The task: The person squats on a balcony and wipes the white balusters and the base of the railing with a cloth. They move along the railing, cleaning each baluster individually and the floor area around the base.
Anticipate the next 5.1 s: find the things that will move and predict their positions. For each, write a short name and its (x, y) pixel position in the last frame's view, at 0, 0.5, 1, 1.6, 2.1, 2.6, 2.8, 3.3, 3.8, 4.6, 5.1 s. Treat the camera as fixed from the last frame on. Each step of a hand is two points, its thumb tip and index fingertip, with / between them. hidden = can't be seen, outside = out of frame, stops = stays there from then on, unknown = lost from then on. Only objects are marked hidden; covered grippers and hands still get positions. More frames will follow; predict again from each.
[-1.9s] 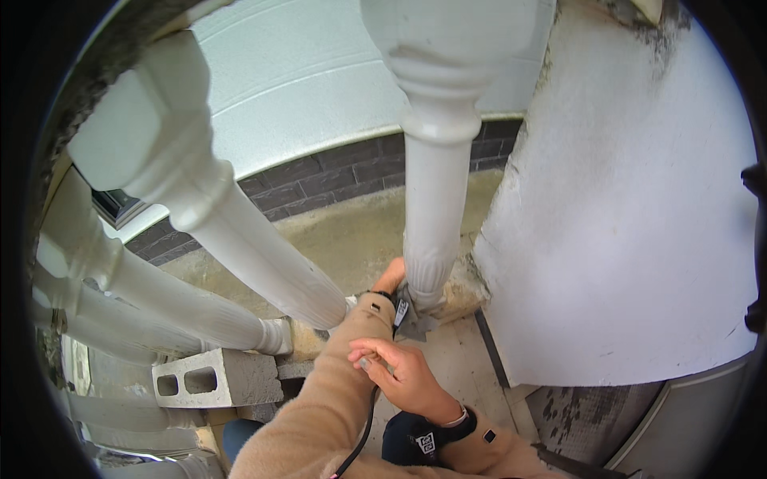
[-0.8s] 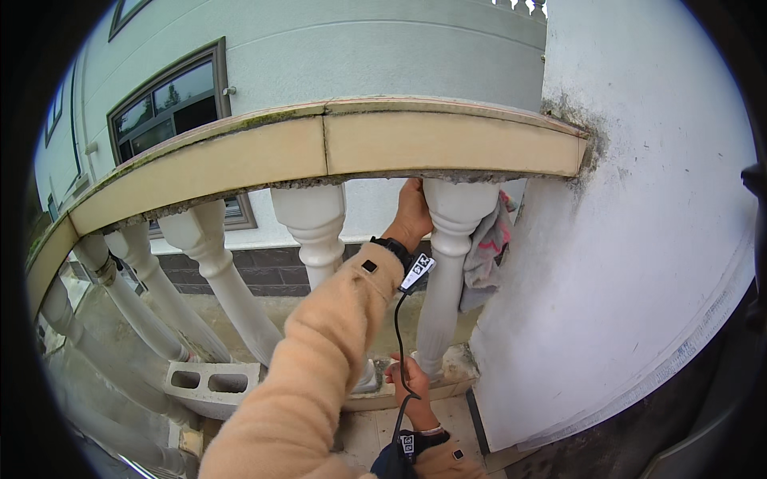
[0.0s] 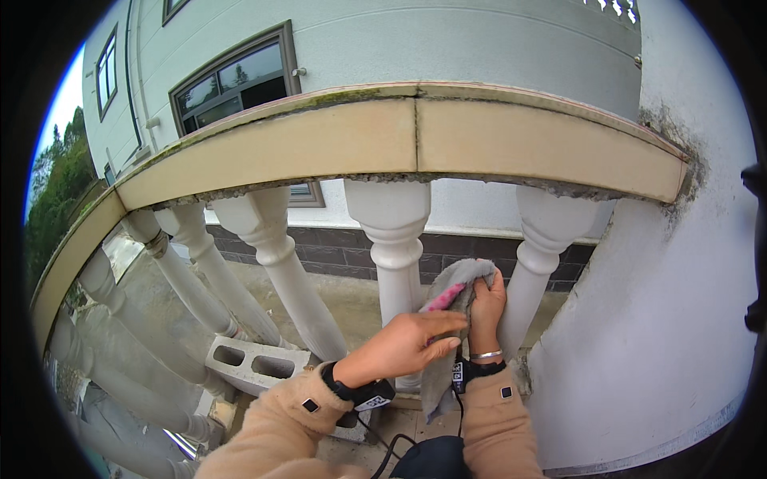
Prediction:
grey cloth with colorful pattern: (452, 305) (423, 237) (408, 244) (418, 255) (449, 270) (331, 250) (304, 269) (298, 230) (340, 239) (202, 253) (207, 248)
left hand: (455, 343)/(460, 315) (400, 282)/(375, 248) (390, 287)/(356, 250) (395, 288)/(360, 248) (382, 328)/(355, 285) (324, 354)/(313, 325) (309, 353)/(298, 328) (307, 347)/(300, 326) (291, 348)/(285, 327) (230, 330)/(217, 315) (228, 329)/(215, 314)
right hand: (473, 273)/(475, 259) (416, 142)/(420, 129) (435, 168)/(431, 161) (414, 186)/(413, 166) (450, 228)/(474, 209) (336, 219)/(343, 200) (309, 182)/(317, 165) (292, 230)/(296, 205) (326, 166)/(322, 164) (203, 213)/(206, 196) (209, 229)/(207, 215)

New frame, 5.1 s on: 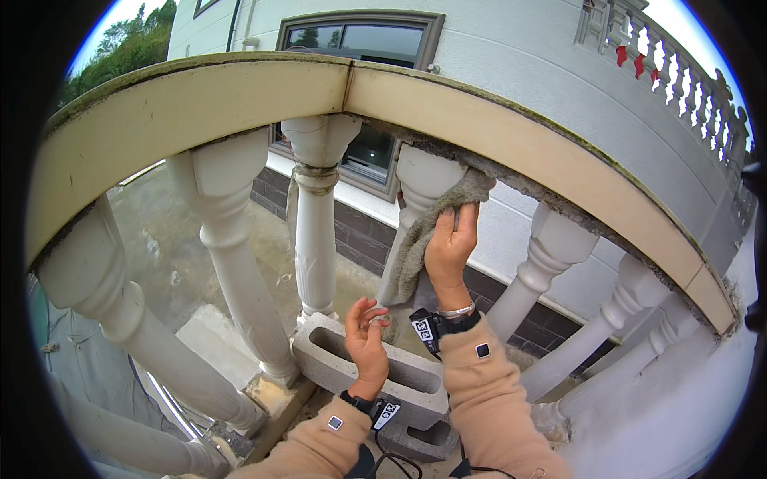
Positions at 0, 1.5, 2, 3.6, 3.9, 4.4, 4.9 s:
grey cloth with colorful pattern: (429, 228) (432, 276) (424, 267) (415, 338) (407, 267) (388, 304) (386, 324)
left hand: (377, 322)/(364, 297) (379, 318)/(369, 297) (378, 321)/(369, 300) (356, 316)/(344, 296) (344, 312)/(330, 292) (329, 313)/(313, 292) (354, 311)/(345, 285)
right hand: (448, 208)/(452, 192) (446, 240)/(439, 229) (444, 230)/(441, 221) (413, 301)/(411, 298) (401, 282)/(397, 266) (405, 305)/(397, 296) (370, 339)/(364, 332)

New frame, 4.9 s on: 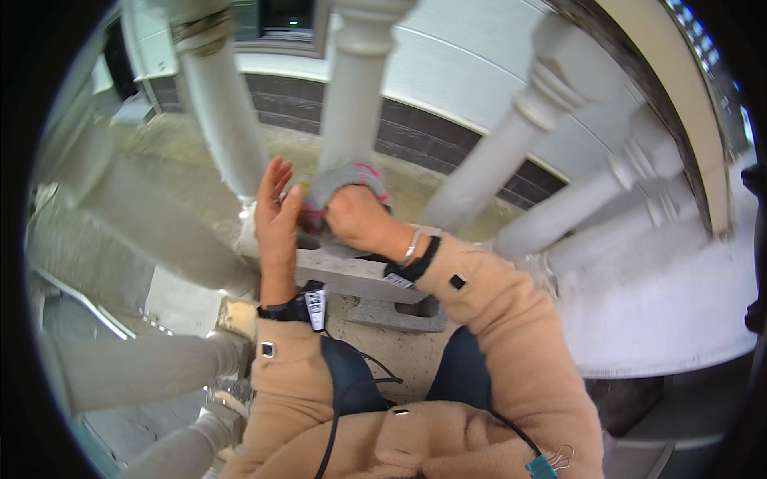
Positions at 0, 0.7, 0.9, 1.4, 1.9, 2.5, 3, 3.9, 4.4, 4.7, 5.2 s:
grey cloth with colorful pattern: (342, 192) (243, 237) (233, 266) (278, 271) (290, 266) (290, 262) (316, 271) (412, 333) (300, 266) (383, 69) (324, 228)
two-hole concrete block: (342, 261) (342, 261) (342, 261) (342, 261) (339, 246) (339, 248) (368, 265) (434, 301) stops
left hand: (296, 187)/(279, 158) (207, 235)/(185, 208) (187, 274)/(183, 249) (268, 277)/(268, 230) (279, 274)/(297, 237) (286, 260)/(295, 236) (304, 262)/(321, 244) (387, 336)/(405, 310) (289, 255)/(232, 212) (361, 98)/(387, 39) (337, 242)/(355, 234)
right hand: (326, 216)/(318, 208) (477, 218)/(461, 210) (451, 229)/(440, 222) (393, 273)/(393, 239) (384, 287)/(387, 261) (387, 270)/(385, 256) (415, 292)/(416, 269) (481, 345)/(485, 328) stops

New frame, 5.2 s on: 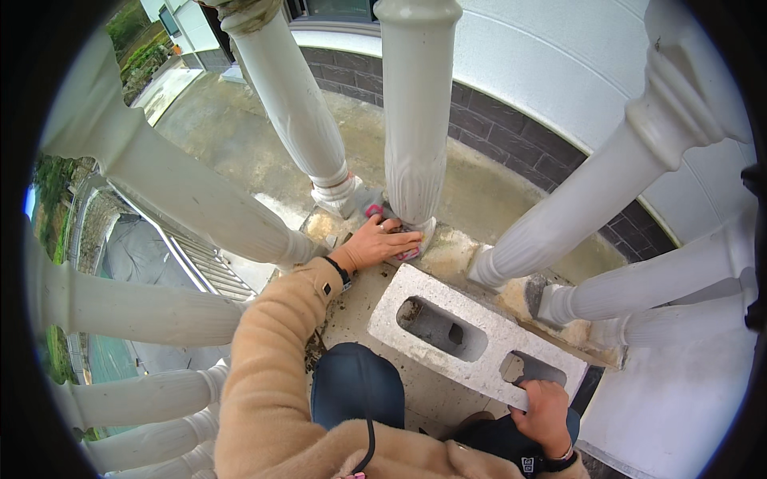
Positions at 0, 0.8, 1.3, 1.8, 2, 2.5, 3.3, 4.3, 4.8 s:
grey cloth with colorful pattern: (389, 228) (409, 243) (416, 121) (400, 250) (390, 259) (380, 222) (386, 223) (381, 223) (384, 233)
left hand: (401, 246)/(423, 242) (396, 252)/(422, 243) (395, 125)/(389, 63) (397, 254)/(396, 239) (384, 264)/(382, 250) (404, 245)/(400, 221) (401, 235)/(399, 216) (388, 239)/(395, 224) (395, 242)/(394, 227)

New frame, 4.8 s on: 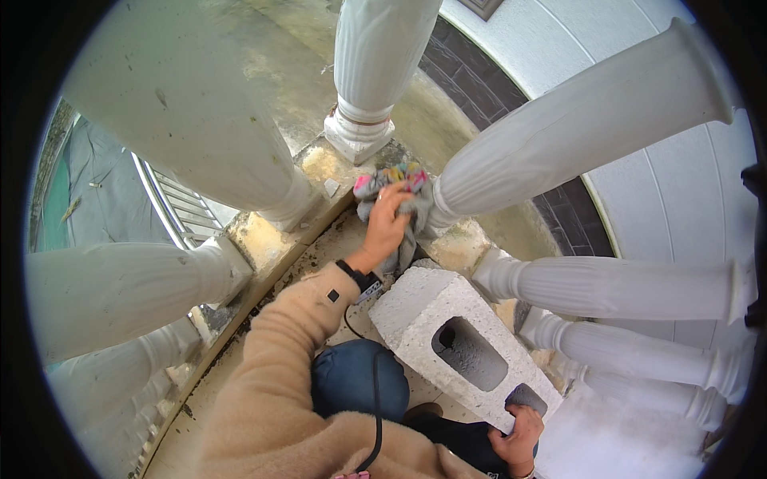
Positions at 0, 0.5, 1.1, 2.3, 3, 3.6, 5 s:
grey cloth with colorful pattern: (398, 198) (404, 190) (413, 208) (370, 168) (525, 170) (511, 128) (416, 201)
two-hole concrete block: (473, 353) (469, 359) (468, 369) (474, 360) (472, 366) (482, 372) (488, 373)
left hand: (407, 213)/(413, 195) (408, 235)/(437, 230) (416, 241)/(441, 230) (354, 165)/(366, 139) (528, 206)/(534, 203) (509, 154)/(531, 123) (425, 185)/(433, 181)
right hand: (495, 427)/(507, 411) (492, 430)/(505, 411) (488, 427)/(503, 409) (484, 425)/(498, 407) (481, 426)/(497, 408) (491, 423)/(495, 409) (486, 423)/(493, 417)

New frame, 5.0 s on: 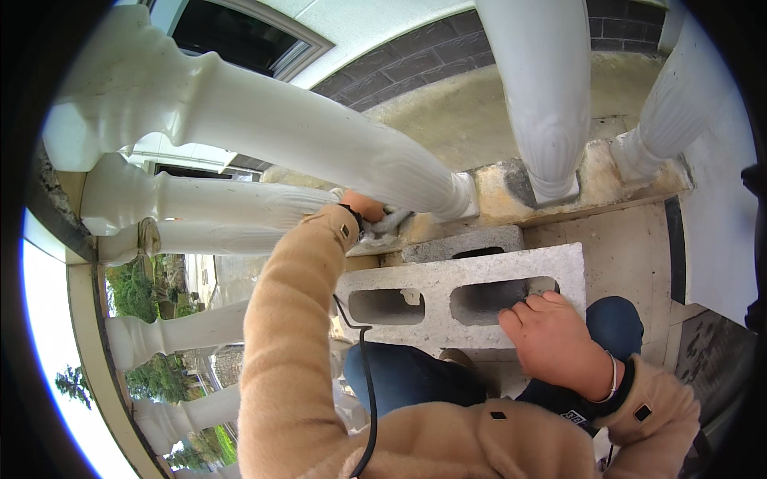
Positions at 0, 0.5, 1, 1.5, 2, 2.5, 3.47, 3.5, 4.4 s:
grey cloth with colorful pattern: (388, 219) (380, 213) (168, 164) (201, 160) (191, 132) (274, 196) (376, 185) (384, 190) (400, 179)
two-hole concrete block: (449, 299) (447, 294) (457, 289) (457, 286) (461, 287) (483, 274) (487, 292) (486, 292) (478, 299)
left hand: (376, 209)/(383, 198) (375, 233)/(383, 227) (191, 179)/(174, 151) (209, 192)/(199, 176) (171, 175)/(173, 157) (271, 178)/(255, 169) (326, 179)/(319, 164) (337, 184)/(330, 170) (353, 186)/(353, 176)
right hand: (523, 340)/(518, 331) (528, 330)/(525, 324) (537, 331)/(526, 310) (537, 331)/(523, 302) (535, 335)/(531, 309) (551, 326)/(548, 304) (544, 343)/(534, 315) (543, 343)/(533, 316) (537, 352)/(527, 318)

